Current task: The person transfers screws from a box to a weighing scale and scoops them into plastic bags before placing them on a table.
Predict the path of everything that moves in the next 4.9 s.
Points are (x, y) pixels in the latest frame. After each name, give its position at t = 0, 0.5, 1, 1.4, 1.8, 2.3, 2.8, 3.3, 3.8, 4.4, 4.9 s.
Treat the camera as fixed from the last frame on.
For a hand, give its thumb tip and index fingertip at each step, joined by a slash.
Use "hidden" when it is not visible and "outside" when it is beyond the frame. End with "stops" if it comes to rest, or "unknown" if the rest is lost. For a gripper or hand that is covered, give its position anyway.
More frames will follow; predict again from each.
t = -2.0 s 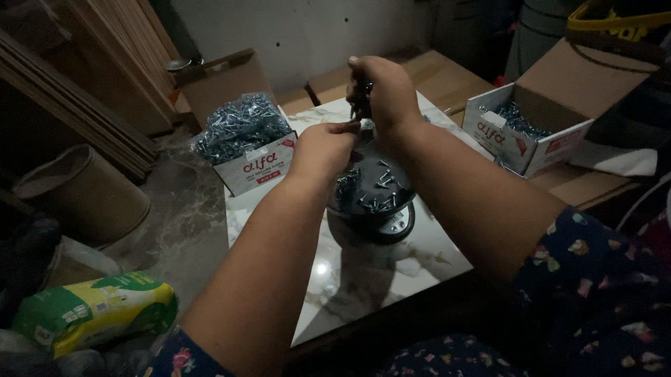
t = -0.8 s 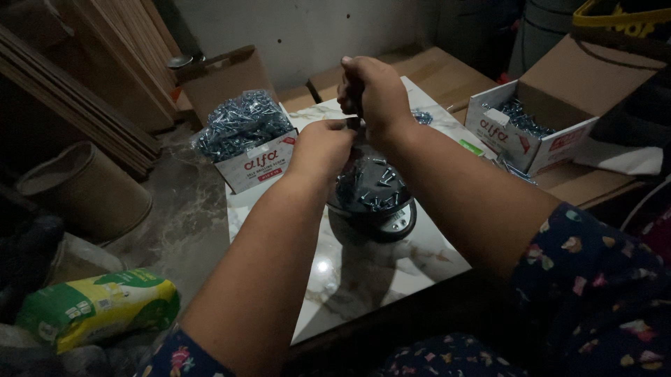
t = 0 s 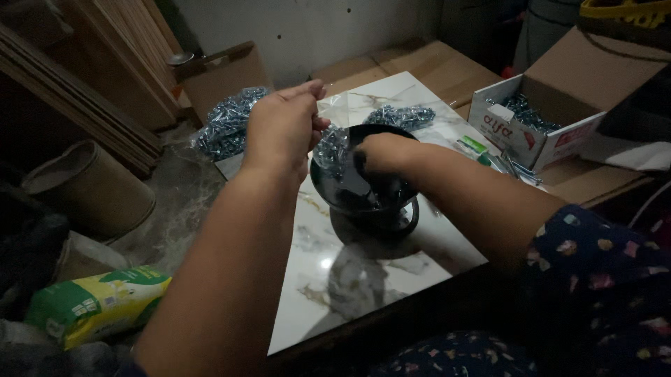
small clear plastic bag of screws: (331, 145) (330, 158) (337, 166) (339, 171) (355, 172) (358, 176) (358, 173) (353, 172) (333, 153) (340, 170) (341, 171)
handful of metal screws: (386, 186) (386, 172) (387, 157) (387, 143) (391, 95) (361, 88) (360, 94) hidden hidden hidden hidden
left hand: (313, 111)/(320, 87) (314, 124)/(321, 109) (323, 138)/(327, 117) (334, 136)/(335, 118) (347, 137)/(357, 113) (361, 133)/(379, 123) (360, 129)/(377, 119) (334, 129)/(349, 111) (317, 115)/(322, 94) (322, 138)/(326, 116) (325, 142)/(328, 119)
right hand: (364, 166)/(359, 163) (340, 213)/(356, 197) (351, 197)/(366, 208) (359, 139)/(363, 149) (382, 65)/(383, 78) (355, 48)/(362, 69) (349, 56)/(363, 75) (370, 62)/(369, 74) (344, 199)/(365, 206) (359, 227)/(380, 192) (360, 226)/(371, 208)

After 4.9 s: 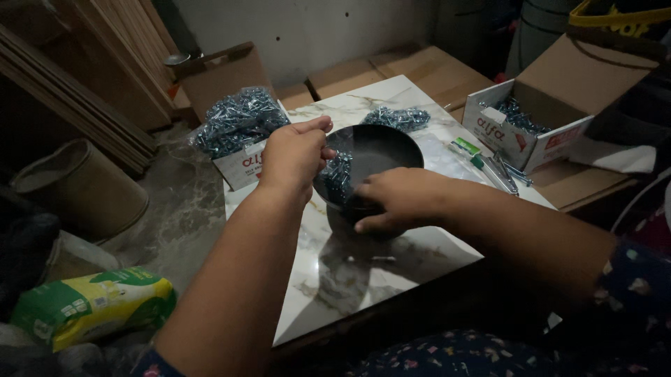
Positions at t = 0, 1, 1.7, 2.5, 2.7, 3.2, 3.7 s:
small clear plastic bag of screws: (338, 171) (335, 171) (339, 172) (336, 171) (332, 170) (372, 100) (370, 74)
left hand: (323, 142)/(325, 120) (317, 144)/(324, 119) (326, 149)/(332, 120) (327, 150)/(330, 119) (307, 154)/(338, 121) (322, 137)/(310, 97) (306, 316)/(310, 298)
right hand: (356, 224)/(366, 206) (347, 202)/(369, 212) (360, 136)/(365, 133) (336, 141)/(328, 135) (352, 178)/(316, 131) (363, 62)/(377, 61) (390, 33)/(389, 48)

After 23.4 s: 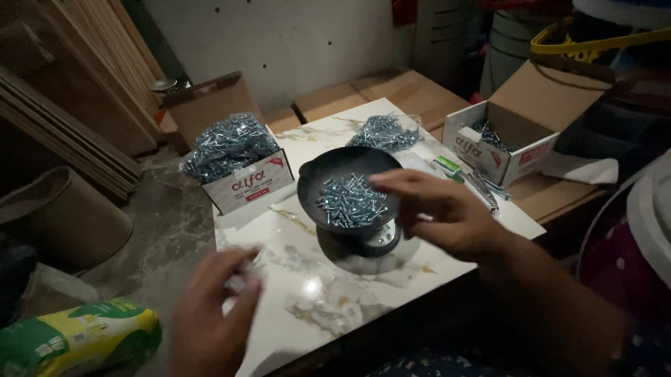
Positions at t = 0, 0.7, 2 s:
small empty clear plastic bag: hidden (334, 125) (329, 163)
left hand: (272, 263)/(273, 232) (329, 128)/(319, 117) (313, 155)/(322, 154)
right hand: (407, 225)/(381, 185) (345, 128)/(340, 88) (342, 169)/(340, 172)

